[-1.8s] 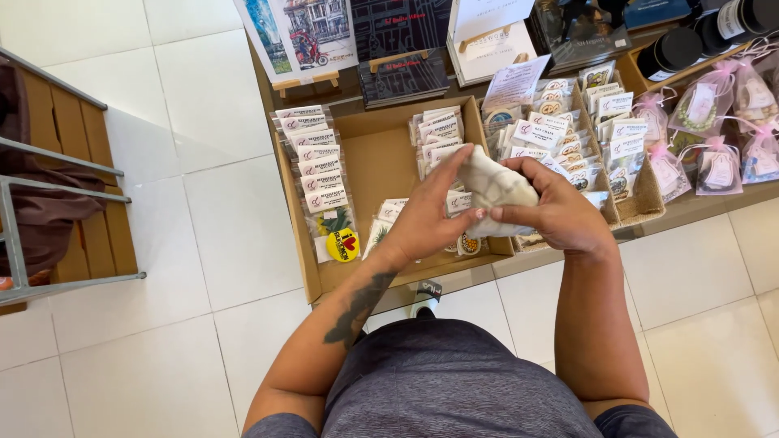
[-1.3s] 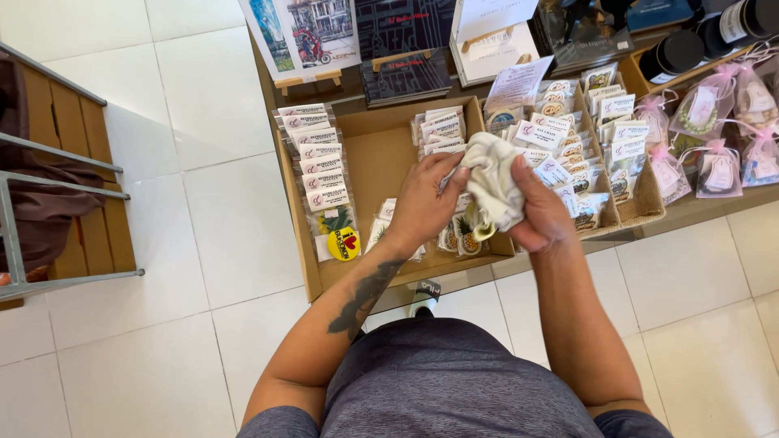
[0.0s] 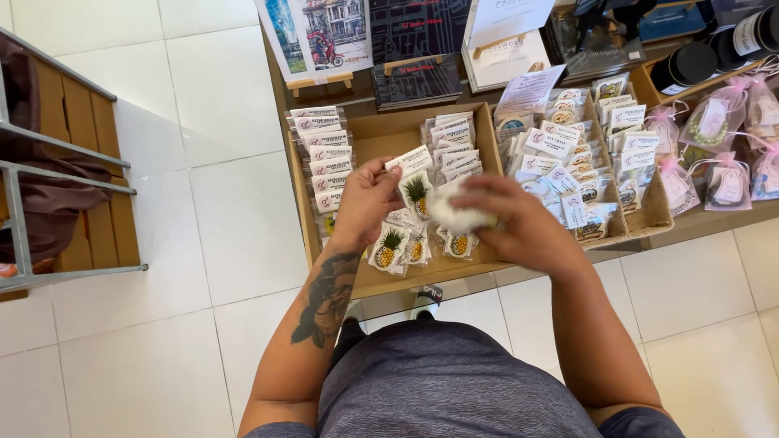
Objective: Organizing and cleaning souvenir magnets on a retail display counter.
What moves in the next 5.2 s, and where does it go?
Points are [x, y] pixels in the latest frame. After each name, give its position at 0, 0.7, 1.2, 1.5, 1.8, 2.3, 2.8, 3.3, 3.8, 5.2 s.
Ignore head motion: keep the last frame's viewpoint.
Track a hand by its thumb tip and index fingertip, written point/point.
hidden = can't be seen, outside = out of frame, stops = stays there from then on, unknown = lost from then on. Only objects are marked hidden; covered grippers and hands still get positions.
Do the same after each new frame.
white cleaning cloth: [456, 207] [487, 188] [498, 191] [503, 193] [499, 188] [495, 187] [469, 182] [459, 177] [476, 199] [486, 202]
pineapple magnet in labeled packet: [415, 185] [404, 243] hidden hidden hidden hidden [392, 256] stops
pineapple magnet in labeled packet: [459, 241] [459, 241] [459, 241] [459, 241] [465, 232] [463, 232] [463, 215] [436, 203] [401, 219] hidden
left hand: [398, 170]/[406, 162] [400, 220]/[399, 212] [457, 217]/[458, 196] [443, 212]/[450, 196] [459, 214]/[453, 204] [459, 225]/[459, 205] [444, 186]/[448, 176] [420, 180]/[425, 169] [394, 201]/[399, 194] [442, 224]/[450, 209]
right hand: [474, 237]/[450, 208] [492, 213]/[482, 180] [498, 205]/[495, 175] [501, 206]/[501, 176] [499, 204]/[499, 173] [495, 202]/[494, 172] [471, 209]/[467, 173] [462, 204]/[453, 168] [482, 219]/[473, 190] [486, 216]/[482, 188]

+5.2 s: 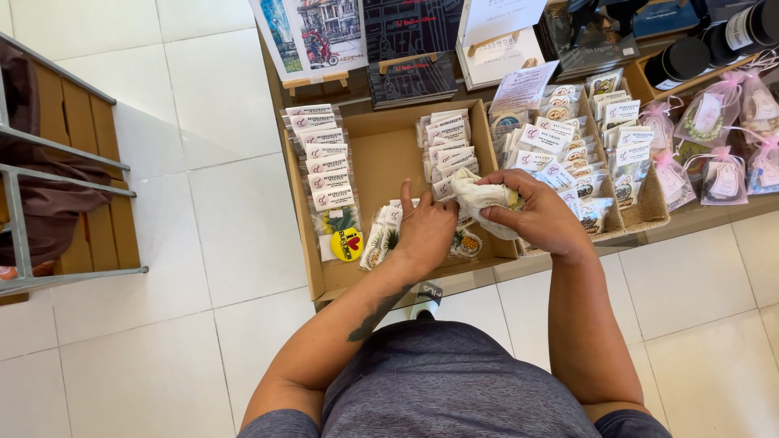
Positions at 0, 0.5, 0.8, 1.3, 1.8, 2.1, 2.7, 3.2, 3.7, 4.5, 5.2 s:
white cleaning cloth: [482, 201] [488, 196] [497, 184] [467, 218] [450, 225] [474, 233] [464, 249] [461, 253] [503, 194] [527, 176] [526, 173]
pineapple magnet in clear bag: [467, 243] [467, 243] [455, 213] [410, 178] [398, 185] [408, 206] [418, 200] [413, 203] [410, 254] hidden hidden
left hand: [440, 223]/[447, 208] [443, 238]/[442, 225] [450, 195]/[449, 193] [389, 154]/[392, 152] [376, 159]/[380, 154] [395, 171]/[399, 167] [394, 195]/[400, 181] [389, 194]/[395, 185] [401, 242]/[398, 237] [437, 223]/[442, 204] [441, 219]/[448, 206]
right hand: [483, 214]/[479, 186] [485, 209]/[483, 182] [496, 196]/[499, 167] [480, 240]/[461, 216] [457, 243]/[445, 218] [462, 191]/[453, 201] [441, 214]/[435, 215] [439, 221]/[435, 223] [541, 142]/[501, 152] [552, 152]/[534, 136] [552, 149]/[531, 136]

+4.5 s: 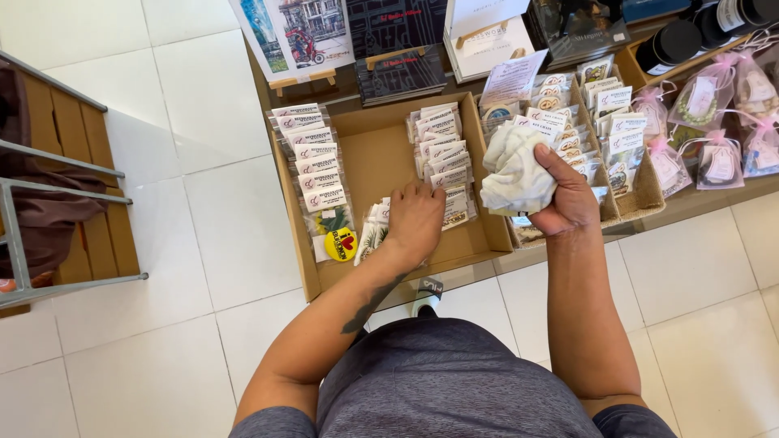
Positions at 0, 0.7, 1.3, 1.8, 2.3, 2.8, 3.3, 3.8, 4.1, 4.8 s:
white cleaning cloth: [516, 173] [514, 169] [513, 175] [509, 177] [456, 252] [454, 246] [455, 246] [466, 242] [457, 245] [464, 250]
pineapple magnet in clear bag: hidden hidden hidden [401, 254] [401, 254] [396, 238] [408, 241] [411, 241] [404, 230] [399, 235]
white folded label card: [456, 202] [456, 202] [456, 202] [451, 194] [376, 184] [354, 226] [362, 239] [365, 245] [365, 249] [350, 231]
left hand: [428, 222]/[433, 202] [432, 217]/[439, 204] [439, 215]/[441, 204] [449, 209]/[449, 193] [386, 192]/[387, 169] [382, 223]/[387, 218] [385, 237]/[387, 230] [383, 241]/[383, 234] [395, 246]/[399, 237] [382, 221]/[389, 207]
right hand: [540, 148]/[523, 132] [540, 145]/[519, 132] [537, 151]/[520, 133] [533, 153]/[515, 141] [425, 235]/[432, 220] [417, 225]/[419, 221] [425, 224]/[430, 222] [433, 223]/[435, 217] [425, 229]/[425, 224] [419, 230]/[417, 215]

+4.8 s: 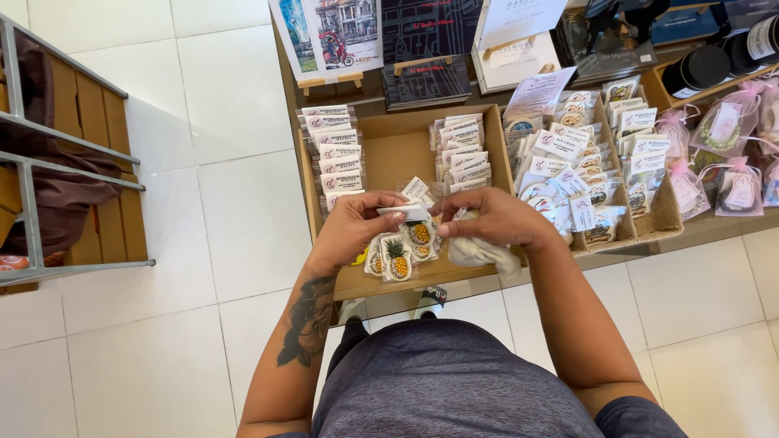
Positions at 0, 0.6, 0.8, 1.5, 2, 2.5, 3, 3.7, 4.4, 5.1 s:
white cleaning cloth: [481, 252] [467, 252] [465, 257] [455, 245] [454, 246] [456, 250] stops
white folded label card: [404, 213] [383, 184] [402, 192] [401, 206] [387, 188] [391, 195] [399, 205] [382, 185] [386, 200] [388, 200]
left hand: [402, 218]/[409, 205] [371, 181]/[377, 177] [393, 192]/[392, 190] [388, 203]/[384, 183] [376, 189]/[381, 175] [379, 195]/[385, 178] [402, 217]/[400, 197] [370, 193]/[375, 174] [392, 212]/[390, 181] [384, 219]/[386, 186]
right hand: [438, 229]/[435, 215] [428, 231]/[428, 230] [424, 238]/[422, 234] [425, 227]/[410, 188] [427, 217]/[420, 207] [426, 221]/[421, 213] [427, 223]/[423, 215] [434, 213]/[428, 204] [427, 221]/[418, 206] [431, 222]/[422, 211]

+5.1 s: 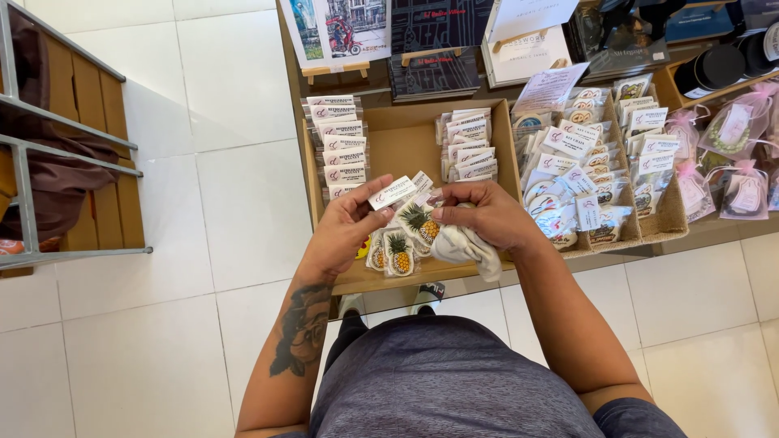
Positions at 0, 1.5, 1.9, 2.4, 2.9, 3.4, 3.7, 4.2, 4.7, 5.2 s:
white cleaning cloth: [466, 247] [468, 247] [467, 249] [467, 253] [454, 258] [503, 214] [546, 178] [535, 181] [527, 178] [500, 175]
pineapple magnet in clear bag: [421, 223] [423, 220] [421, 226] [421, 234] [409, 243] [408, 251] [428, 245] stops
white folded label card: [393, 193] [405, 185] [410, 194] [412, 203] [398, 218] [405, 222] stops
packaged magnet with red heart: hidden hidden hidden hidden hidden [473, 219] [473, 219] [473, 219] [481, 237] [460, 192]
left hand: [390, 213]/[392, 179] [399, 210]/[396, 173] [401, 219]/[402, 180] [397, 216]/[404, 193] [398, 229]/[396, 202] [398, 234]/[397, 215] [427, 215]/[427, 188] [454, 217]/[460, 195] [462, 227]/[467, 218] [460, 178]/[461, 173]
right hand: [437, 217]/[428, 205] [439, 210]/[429, 201] [436, 214]/[428, 206] [432, 224]/[427, 218] [418, 235]/[417, 231] [516, 158]/[488, 169] [598, 141]/[545, 134] [565, 160]/[546, 145] [557, 157]/[536, 142] [502, 179]/[511, 147]

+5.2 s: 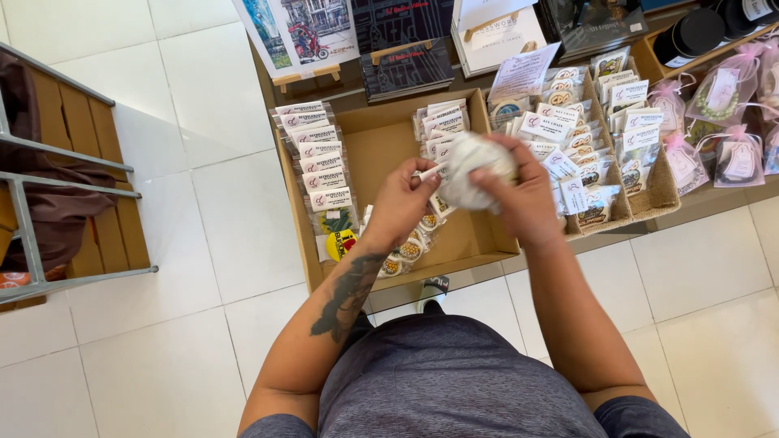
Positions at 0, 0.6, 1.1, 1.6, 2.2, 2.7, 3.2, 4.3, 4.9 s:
white cleaning cloth: [475, 172] [478, 195] [503, 181] [508, 177] [504, 165] [460, 165] [494, 188] [499, 178] [503, 168]
packaged magnet with red heart: [438, 192] [393, 154] [385, 152] [385, 152] [385, 152] [385, 152] hidden hidden hidden
packaged magnet with red heart: [455, 189] [455, 189] [455, 189] [455, 189] [455, 168] [426, 168] [393, 148] [388, 158] [388, 158]
left hand: [438, 177]/[439, 172] [379, 152]/[381, 146] [402, 200]/[411, 183] [445, 193]/[445, 174] [441, 165]/[443, 157] [422, 157]/[425, 148] [381, 141]/[383, 135] [445, 170]/[440, 165] [437, 182]/[442, 166]
right hand: [476, 176]/[483, 142] [474, 193]/[468, 162] [503, 176]/[502, 144] [511, 171]/[513, 142] [505, 159]/[514, 132] [457, 165]/[463, 137] [493, 182]/[494, 153] [505, 171]/[515, 139] [507, 161]/[521, 135]

